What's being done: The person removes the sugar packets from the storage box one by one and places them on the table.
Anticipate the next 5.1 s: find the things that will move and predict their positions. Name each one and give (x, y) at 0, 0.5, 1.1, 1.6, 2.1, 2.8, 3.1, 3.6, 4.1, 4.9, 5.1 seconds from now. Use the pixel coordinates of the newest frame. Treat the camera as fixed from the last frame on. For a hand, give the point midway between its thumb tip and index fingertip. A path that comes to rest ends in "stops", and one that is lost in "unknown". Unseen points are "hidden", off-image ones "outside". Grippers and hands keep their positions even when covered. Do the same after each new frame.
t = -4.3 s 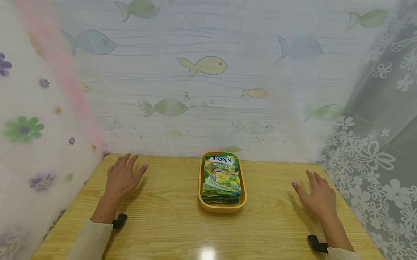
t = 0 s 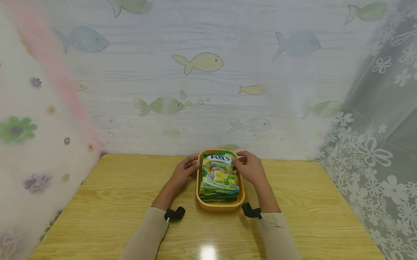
green Fox's candy packet: (220, 173) (220, 173) (221, 174) (220, 172) (218, 173) (219, 172) (221, 170) (229, 169) (236, 170) (251, 168) (254, 168)
right hand: (233, 156) (232, 162) (232, 166) (230, 167) (228, 164) (227, 163) (228, 162) (236, 161) (243, 160) (257, 159) (260, 159)

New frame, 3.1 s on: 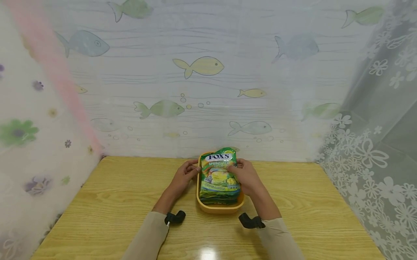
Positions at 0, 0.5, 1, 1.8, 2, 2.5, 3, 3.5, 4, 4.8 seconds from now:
green Fox's candy packet: (220, 171) (228, 170) (235, 170) (250, 169) (253, 169) (259, 169) (262, 171) (263, 173) (260, 175) (259, 178)
right hand: (227, 163) (235, 162) (242, 161) (256, 160) (259, 160) (265, 159) (268, 161) (269, 164) (267, 167) (267, 171)

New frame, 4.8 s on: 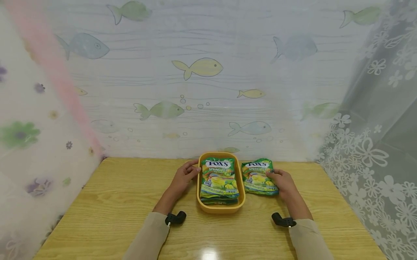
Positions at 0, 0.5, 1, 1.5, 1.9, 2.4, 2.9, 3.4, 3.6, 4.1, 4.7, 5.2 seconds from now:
right hand: (267, 171) (270, 171) (269, 165) (258, 161) (245, 160) (232, 162) (229, 161) (227, 165) (229, 165) (231, 163) (226, 165) (224, 167)

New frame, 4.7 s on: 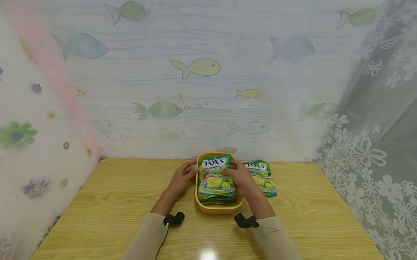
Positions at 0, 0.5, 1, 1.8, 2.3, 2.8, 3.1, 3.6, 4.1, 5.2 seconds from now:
green Fox's candy packet: (216, 176) (216, 176) (218, 178) (224, 176) (228, 175) (234, 175) (237, 176) (250, 178) (265, 179) (288, 175)
right hand: (225, 166) (223, 167) (225, 169) (228, 168) (233, 167) (239, 166) (241, 167) (254, 168) (270, 169) (296, 169)

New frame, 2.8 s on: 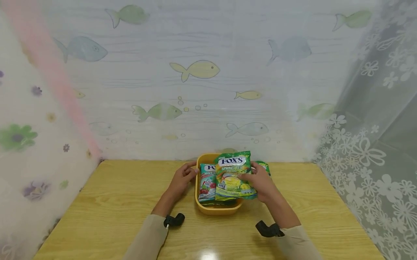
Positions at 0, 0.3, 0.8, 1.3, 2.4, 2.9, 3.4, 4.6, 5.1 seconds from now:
green Fox's candy packet: (235, 176) (238, 177) (250, 179) (265, 180) (289, 176) (295, 176) (296, 178) (294, 182) (294, 182)
right hand: (239, 168) (241, 168) (254, 170) (271, 170) (296, 169) (307, 172) (309, 175) (310, 171) (298, 166)

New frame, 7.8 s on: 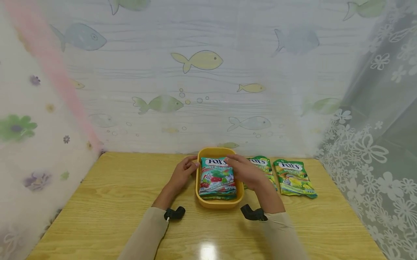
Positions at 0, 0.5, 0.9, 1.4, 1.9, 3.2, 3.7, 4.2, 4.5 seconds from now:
teal Fox's mint candy packet: (217, 176) (217, 176) (217, 175) (217, 175) (215, 174) (219, 174) (224, 175) (230, 178) (234, 181)
right hand: (224, 158) (223, 156) (225, 161) (221, 162) (220, 161) (224, 162) (230, 160) (236, 162) (239, 165)

